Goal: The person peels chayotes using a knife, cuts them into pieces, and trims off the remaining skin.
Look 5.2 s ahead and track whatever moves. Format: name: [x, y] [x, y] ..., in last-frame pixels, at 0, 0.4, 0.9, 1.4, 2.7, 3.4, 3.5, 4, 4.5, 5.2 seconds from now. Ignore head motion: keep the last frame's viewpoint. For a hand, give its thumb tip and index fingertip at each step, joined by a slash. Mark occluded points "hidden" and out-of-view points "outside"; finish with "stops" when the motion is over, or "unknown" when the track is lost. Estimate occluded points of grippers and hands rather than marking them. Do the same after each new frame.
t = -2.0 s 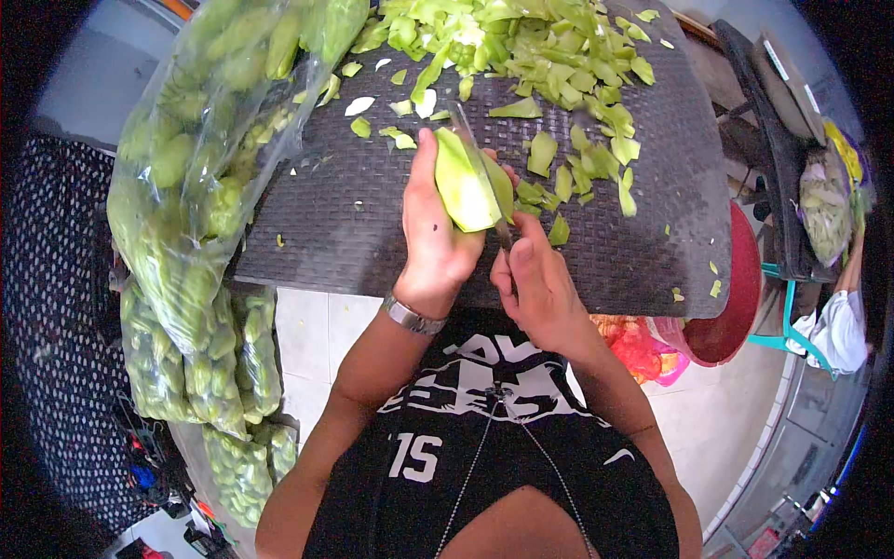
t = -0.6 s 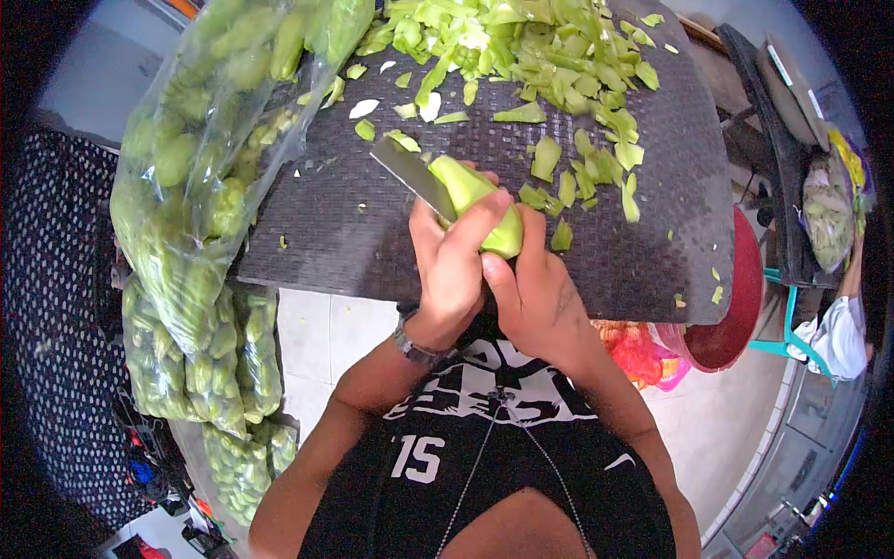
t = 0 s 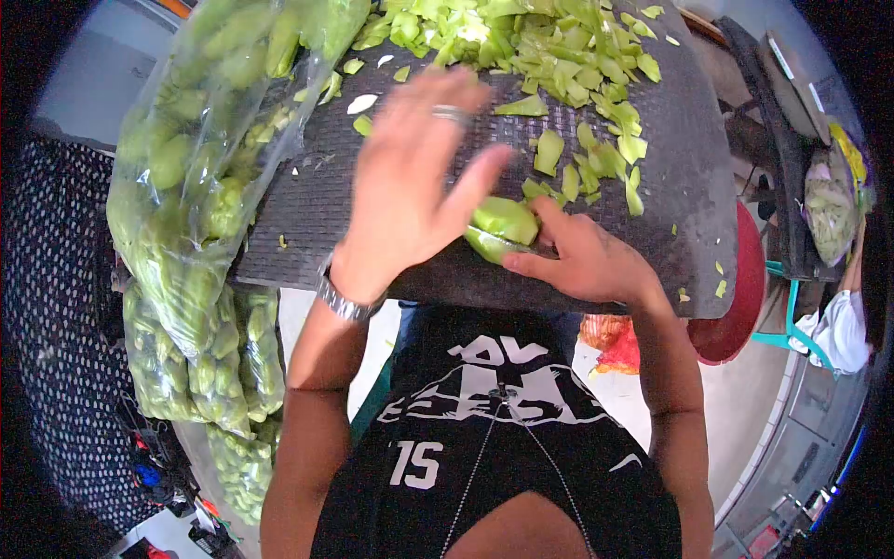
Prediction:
large knife with black handle: [492, 236] [504, 219] [507, 218] [517, 211] [626, 197] [564, 254] [558, 252] [622, 214] [493, 197] [474, 177]
peeled chayote, cut down to a half: [499, 231] [504, 219] [503, 223] [503, 223] [553, 222] [485, 161] [484, 156] [483, 159] [490, 153] [503, 175]
left hand: [493, 148]/[471, 93] [521, 151]/[499, 119] [505, 132]/[501, 120] [511, 133]/[500, 120] [569, 243]/[567, 209] [442, 115]/[485, 107] [449, 114]/[479, 108] [472, 131]/[488, 114] [446, 130]/[490, 128] [463, 141]/[487, 136]
right hand: [513, 259]/[531, 220] [535, 242]/[566, 226] [552, 245]/[563, 234] [557, 237]/[570, 219] [621, 220]/[622, 201] [575, 296]/[586, 226] [569, 292]/[581, 225] [607, 244]/[587, 210] [499, 246]/[550, 152] [505, 226]/[538, 152]

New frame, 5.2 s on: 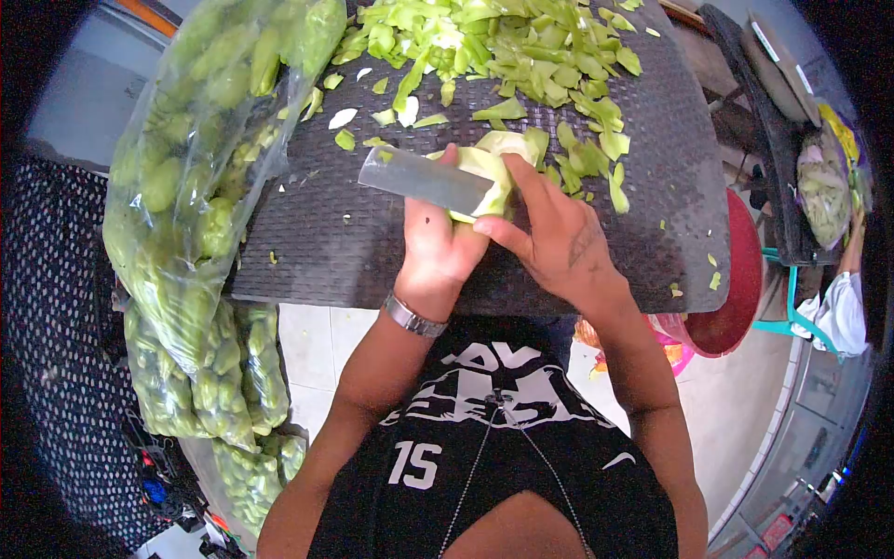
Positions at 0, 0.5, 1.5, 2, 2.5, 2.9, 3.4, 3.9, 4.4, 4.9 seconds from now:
large knife with black handle: [450, 186] [474, 207] [519, 248] [514, 245] [518, 251] [513, 251] [555, 216] [499, 214] [473, 252] [474, 245]
peeled chayote, cut down to a half: [479, 182] [460, 191] [434, 169] [456, 185] [464, 181] [456, 183] [460, 181] [410, 151] [413, 153] [416, 172]
left hand: [438, 150]/[462, 144] [424, 152]/[458, 149] [384, 129]/[432, 122] [414, 143]/[466, 142] [416, 137]/[468, 139] [417, 143]/[466, 144] [421, 143]/[455, 135] [360, 109]/[414, 99] [342, 125]/[408, 104] [340, 149]/[405, 119]
right hand: [482, 234]/[513, 156] [524, 184]/[515, 162] [536, 291]/[538, 226] [530, 285]/[530, 219] [529, 285]/[529, 226] [524, 281]/[530, 217] [555, 279]/[557, 211] [529, 291]/[519, 227] [502, 313]/[493, 257] [504, 301]/[496, 249]

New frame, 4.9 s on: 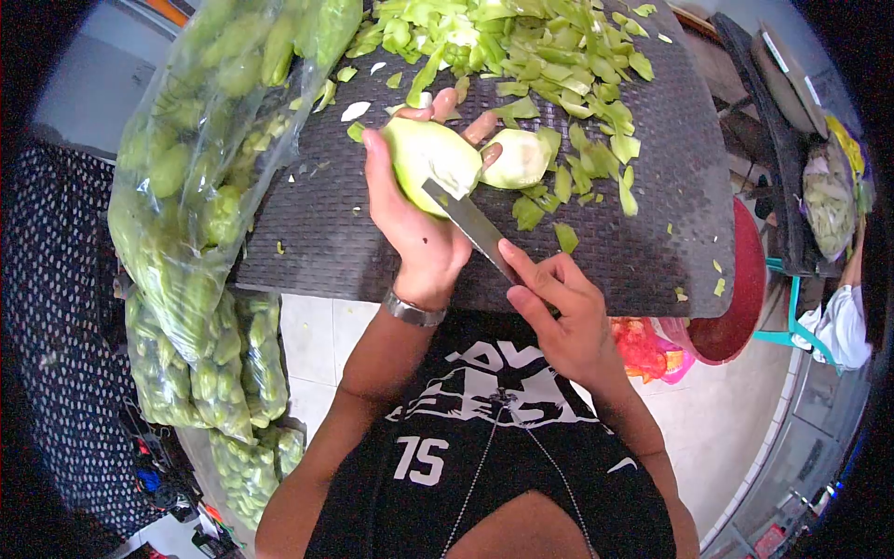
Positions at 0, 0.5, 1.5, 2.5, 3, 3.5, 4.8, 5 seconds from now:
large knife with black handle: [486, 240] [518, 216] [586, 234] [509, 239] [534, 150] [519, 153] [555, 258] [551, 257]
peeled chayote, cut down to a half: [432, 164] [454, 175] hidden hidden hidden hidden hidden hidden
peeled chayote half: [514, 158] [514, 158] hidden [530, 214] [533, 256] [481, 205] [485, 161] [483, 162]
left hand: [356, 137]/[423, 111] [410, 134]/[448, 132] [630, 141]/[610, 111] [541, 243]/[537, 200] [557, 271]/[544, 233] [495, 223]/[490, 195] [449, 111]/[510, 127] [444, 117]/[495, 127]
right hand: [513, 297]/[508, 245] [535, 263]/[518, 226] [595, 243]/[570, 238] [538, 280]/[562, 172] [579, 181]/[585, 160] [512, 192]/[515, 198] [563, 292]/[575, 229] [563, 290]/[573, 229]

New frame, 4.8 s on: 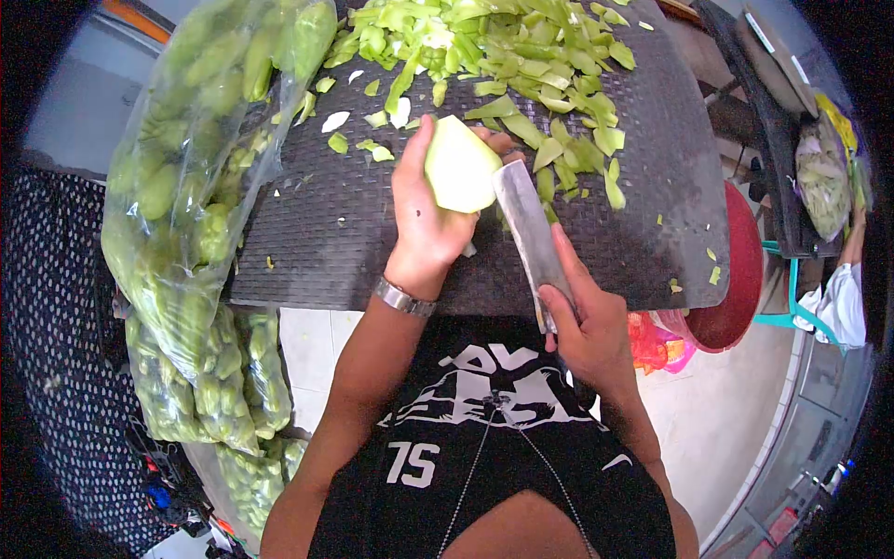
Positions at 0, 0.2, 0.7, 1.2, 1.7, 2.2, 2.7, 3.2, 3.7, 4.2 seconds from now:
large knife with black handle: [539, 259] [535, 257] [537, 256] [540, 257] [546, 247] [492, 233] [492, 204] [565, 224] [591, 212] [335, 105]
peeled chayote half: [461, 165] [459, 167] [481, 179] [482, 177] [467, 167] [453, 161] [454, 184] [431, 115] hidden hidden
left hand: [422, 118]/[484, 129] [418, 124]/[470, 130] [449, 128]/[507, 150] [449, 122]/[513, 148] [418, 123]/[478, 131] [408, 125]/[457, 130] [392, 151]/[460, 145] [426, 104]/[437, 96] [611, 113]/[608, 121] [373, 185]/[370, 187]
right hand: [550, 292]/[558, 227] [549, 290]/[556, 228] [548, 293]/[554, 231] [556, 292]/[555, 229] [552, 286]/[545, 234] [561, 301]/[516, 249] [554, 279]/[512, 224] [564, 233]/[564, 201] [590, 218]/[585, 202] [558, 242]/[622, 168]

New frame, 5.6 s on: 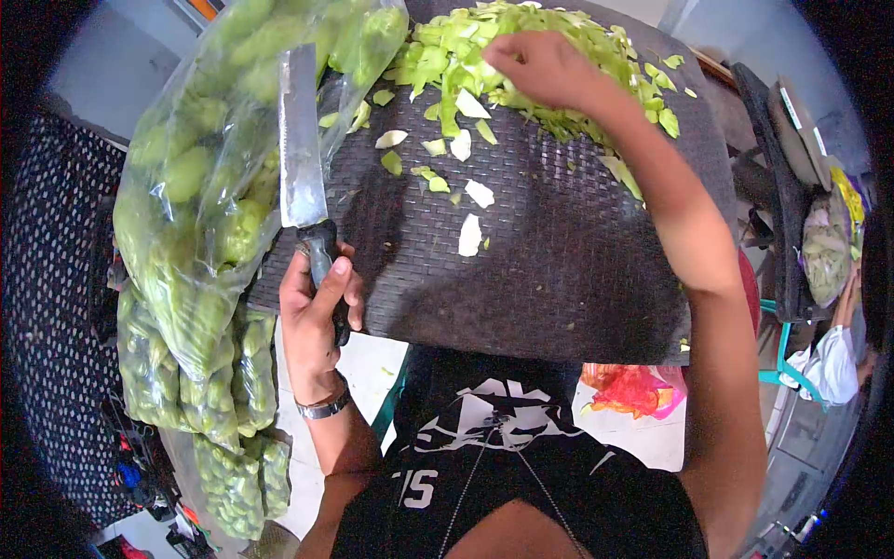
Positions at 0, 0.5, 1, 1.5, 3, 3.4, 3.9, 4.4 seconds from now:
large knife with black handle: [303, 175] [361, 182] [672, 213] [710, 257] [678, 284] [682, 284] [678, 282] [569, 307]
long green unpeeled chayote: hidden hidden hidden hidden [473, 203] [489, 171] [521, 159] [568, 254]
loose green chayote peels: [573, 117] [596, 97] [618, 131] stops
left hand: [344, 258]/[347, 251] [384, 261]/[394, 260] [363, 132]/[342, 147] [329, 72]/[315, 67] [488, 208]/[467, 159] [531, 176]/[496, 143] [550, 197]/[503, 155] [581, 308]/[574, 245]
right hand: [488, 64]/[489, 53] [516, 90]/[509, 70] [670, 209]/[646, 212] [705, 260]/[675, 263] [657, 305]/[631, 314] [651, 308]/[631, 311] [632, 307]/[627, 305] [577, 351]/[632, 274]

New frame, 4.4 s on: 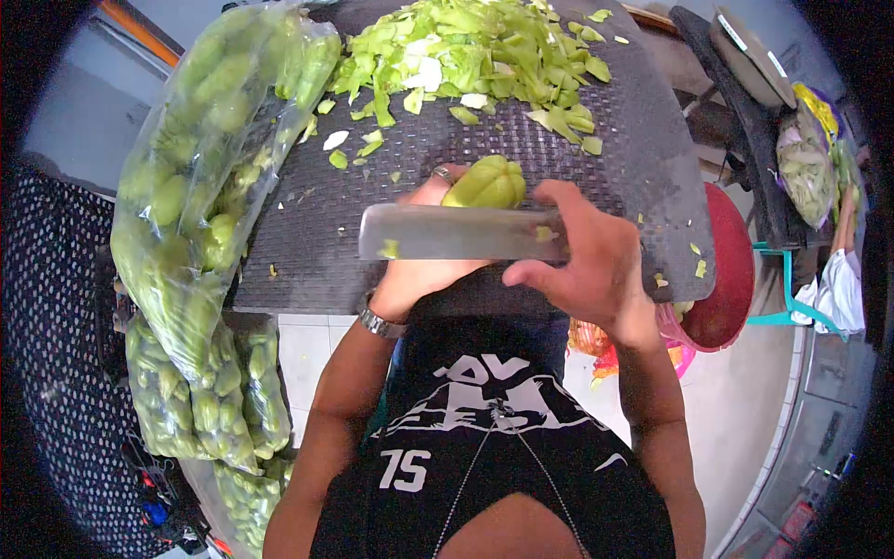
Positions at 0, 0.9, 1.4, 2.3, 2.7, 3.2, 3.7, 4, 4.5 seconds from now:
large knife with black handle: [482, 233] [473, 207] [471, 189] [425, 123] [459, 99] [453, 129] [494, 127] [443, 131] [474, 232]
long green unpeeled chayote: [485, 193] [488, 201] [517, 241] [440, 215] [474, 255] [385, 203] [461, 226] [485, 236] [476, 204]
left hand: [512, 242]/[490, 184] [507, 250]/[489, 195] [502, 272]/[494, 228] [474, 248]/[444, 192] [473, 282]/[469, 221] [394, 200]/[384, 175] [384, 230]/[468, 205] [495, 296]/[502, 207] [496, 247]/[468, 160]
right hand: [498, 274]/[545, 192] [506, 229]/[525, 161] [504, 232]/[521, 206] [448, 104]/[441, 180] [474, 78]/[453, 138] [472, 156]/[468, 188] [493, 192]/[486, 189] [488, 215]/[501, 189] [492, 265]/[544, 225]

